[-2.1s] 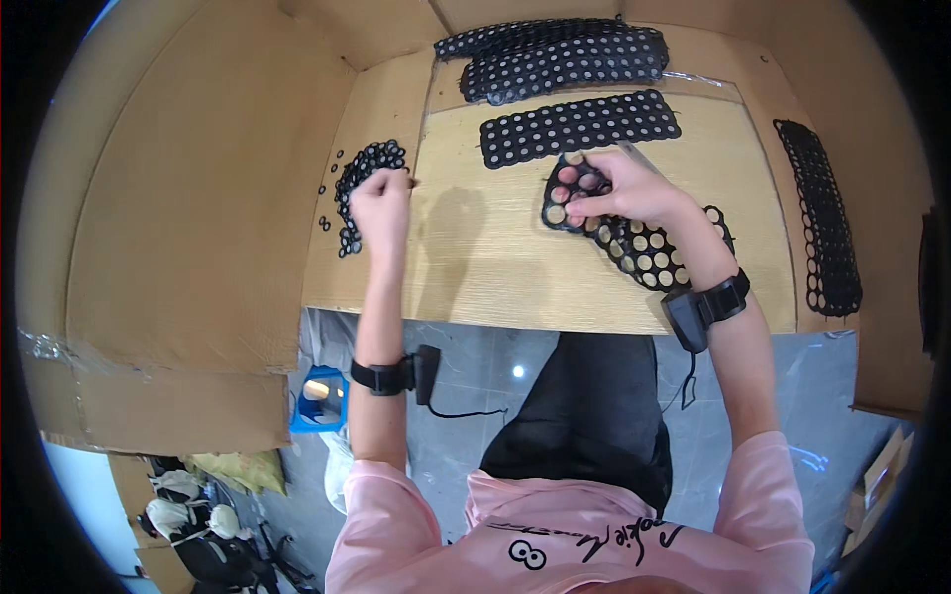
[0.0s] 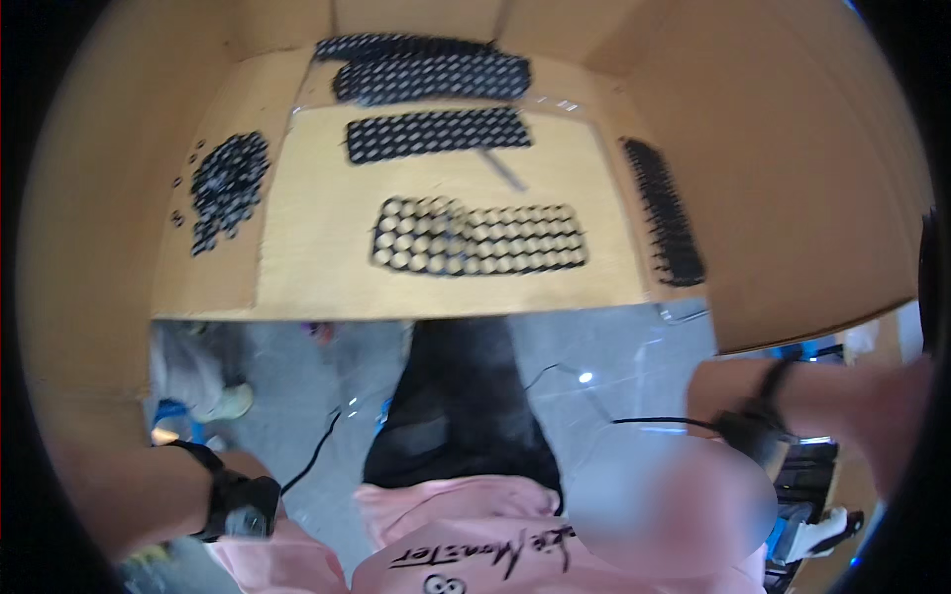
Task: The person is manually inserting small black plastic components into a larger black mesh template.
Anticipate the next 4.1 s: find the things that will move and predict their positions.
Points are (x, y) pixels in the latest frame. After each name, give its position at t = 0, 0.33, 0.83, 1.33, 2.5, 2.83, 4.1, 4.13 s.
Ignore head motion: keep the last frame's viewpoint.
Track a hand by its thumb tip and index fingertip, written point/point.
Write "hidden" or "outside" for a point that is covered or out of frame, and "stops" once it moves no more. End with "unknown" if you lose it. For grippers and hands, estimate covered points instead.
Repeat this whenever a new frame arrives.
empty black rubber mesh with large holes: (478, 238) (471, 240) (488, 261) (698, 149) (659, 201) stops
black rubber sheet of molded rings: (437, 132) (437, 132) (437, 132) (437, 132) (437, 132) (437, 132) (456, 145) (459, 145)
flat silver metal blade: (502, 169) (502, 169) (502, 169) (502, 169) (502, 169) (502, 169) (532, 120) (529, 115)
left hand: (369, 422)/(358, 378) (496, 503)/(483, 474) (420, 492)/(394, 468) (419, 566)/(373, 553) (341, 125)/(335, 120) (350, 124)/(345, 108) (399, 145)/(393, 140) (404, 149)/(399, 143)
right hand: (912, 336)/(917, 282) (544, 302)/(543, 255) (619, 302)/(618, 291) (758, 111)/(759, 107) (848, 468)/(829, 518) (849, 410)/(867, 475) (522, 113)/(527, 125) (523, 106)/(525, 117)

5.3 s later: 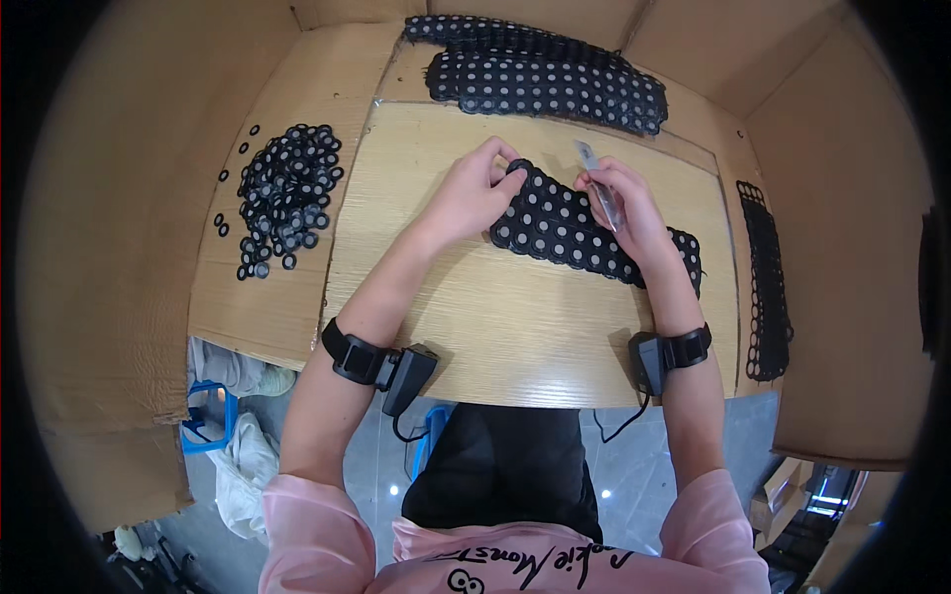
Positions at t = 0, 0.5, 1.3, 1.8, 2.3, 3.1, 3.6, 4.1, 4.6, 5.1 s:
flat silver metal blade: (600, 187) (592, 201) (558, 220) (551, 210) (541, 178) (573, 215) (569, 224) (549, 186) (592, 216) (577, 229)
left hand: (525, 174)/(518, 168) (514, 168)/(508, 160) (520, 164)/(513, 155) (518, 166)/(511, 157) (532, 167)/(526, 161) (522, 174)/(518, 179) (526, 172)/(511, 166) (532, 181)/(520, 165) (541, 185)/(532, 185) (529, 194)/(519, 190)
right hand: (600, 165)/(592, 176) (589, 168)/(577, 192) (545, 189)/(554, 213) (544, 187)/(550, 210) (544, 183)/(547, 199) (563, 181)/(560, 206) (556, 192)/(562, 211) (554, 183)/(564, 200) (574, 183)/(567, 203) (559, 202)/(578, 222)

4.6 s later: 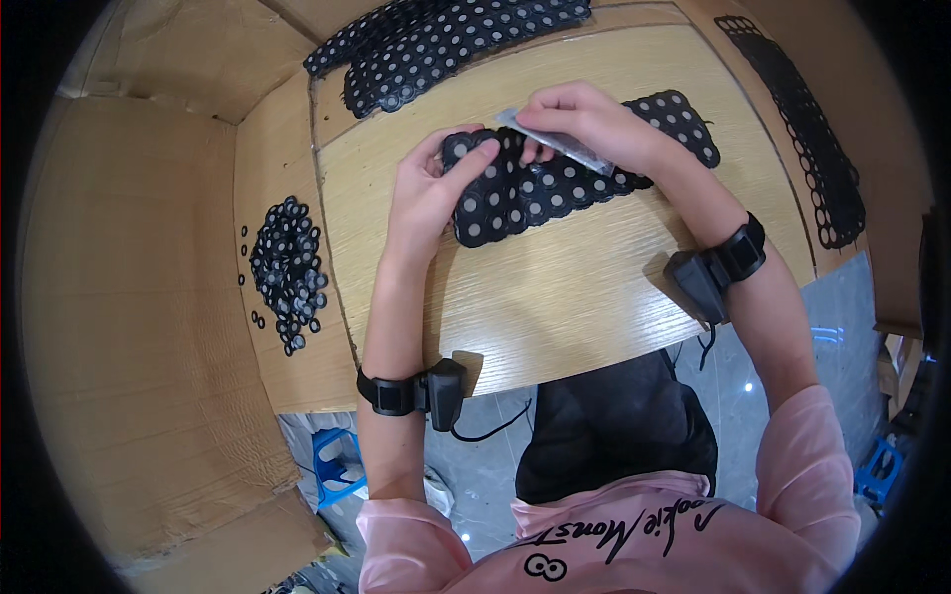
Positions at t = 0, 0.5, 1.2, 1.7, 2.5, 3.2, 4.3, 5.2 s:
black rubber sheet of molded rings: (580, 172) (573, 173) (573, 170) (562, 176) (557, 183) (559, 185) (542, 191) (534, 188)
flat silver metal blade: (557, 143) (550, 164) (502, 146) (553, 151) (550, 173) (522, 166) (551, 174) (554, 153)
left hand: (484, 143)/(481, 145) (484, 156)/(475, 155) (478, 152)/(457, 137) (465, 159)/(459, 151) (480, 158)/(463, 158) (479, 157)/(460, 159) (482, 160)/(465, 157) (476, 173)/(469, 160)
right hand: (517, 120)/(527, 143) (515, 147)/(548, 156) (512, 149)/(541, 152) (516, 128)/(541, 149) (512, 153)/(544, 165) (504, 148)/(531, 159) (515, 155)/(546, 164) (515, 122)/(531, 148)

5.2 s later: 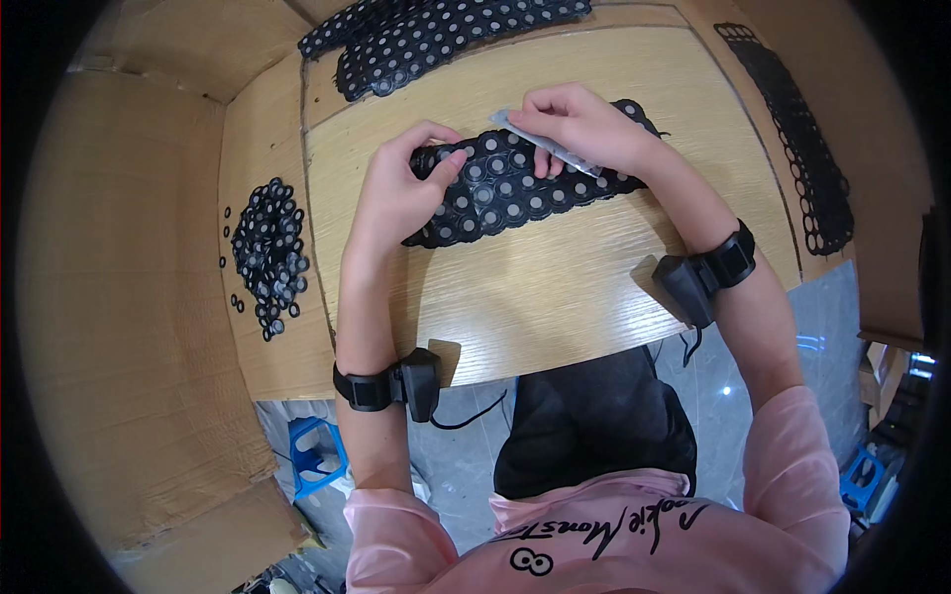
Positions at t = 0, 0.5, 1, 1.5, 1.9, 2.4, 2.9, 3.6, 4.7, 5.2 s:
black rubber sheet of molded rings: (523, 178) (519, 183) (517, 184) (516, 182) (511, 182) (510, 184) (501, 188) (502, 189) (494, 194) (493, 193)
flat silver metal blade: (545, 144) (555, 140) (559, 163) (555, 161) (497, 143) (554, 149) (559, 155) (502, 142) (558, 157) (507, 144)
left hand: (465, 161)/(458, 147) (493, 160)/(476, 150) (485, 151)/(466, 140) stops
right hand: (508, 111)/(522, 138) (518, 112)/(519, 137) (520, 142)/(551, 156) (519, 142)/(542, 156) (506, 143)/(531, 148) (512, 120)/(539, 147) (519, 133)/(548, 148) (512, 146)/(541, 149) (515, 134)/(530, 151) (513, 147)/(539, 153)

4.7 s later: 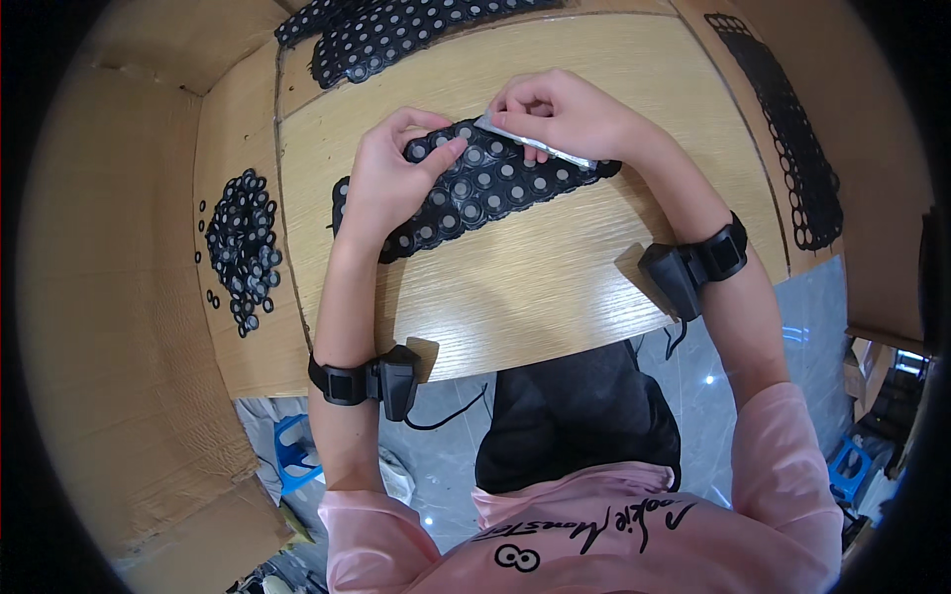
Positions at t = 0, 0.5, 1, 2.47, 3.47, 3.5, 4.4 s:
black rubber sheet of molded rings: (470, 183) (469, 182) (454, 189) (434, 202) (442, 207) stops
flat silver metal blade: (536, 144) (484, 130) (529, 140) (473, 140) (536, 143) (535, 143) (483, 137)
left hand: (456, 144)/(444, 130) (460, 144)/(447, 128) (437, 161)/(428, 136) (452, 152)/(431, 129) (469, 151)/(452, 138) stops
right hand: (492, 120)/(508, 138) (490, 134)/(517, 140) (488, 115)/(512, 138) (479, 143)/(513, 151) (492, 120)/(524, 140) (493, 120)/(527, 139) (489, 136)/(518, 136)

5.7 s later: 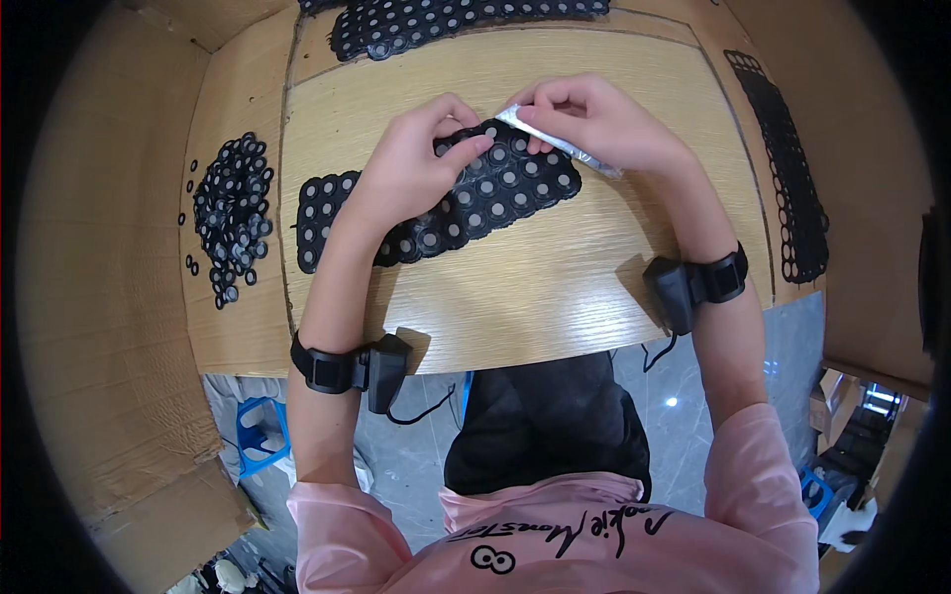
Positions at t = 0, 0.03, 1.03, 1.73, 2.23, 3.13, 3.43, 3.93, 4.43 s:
black rubber sheet of molded rings: (438, 203) (439, 205) (434, 204) (433, 209) (426, 212) (422, 215) (422, 215) (423, 216) (420, 223)
flat silver metal blade: (559, 143) (558, 145) (556, 155) (519, 151) (546, 147) (538, 158) (536, 157) hidden hidden
right hand: (522, 115)/(538, 138) (522, 118)/(544, 140) (519, 135)/(550, 150) (501, 134)/(532, 154) (508, 120)/(505, 134) (512, 144)/(544, 159) (514, 143)/(548, 155) (500, 140)/(531, 149) (493, 136)/(507, 137)

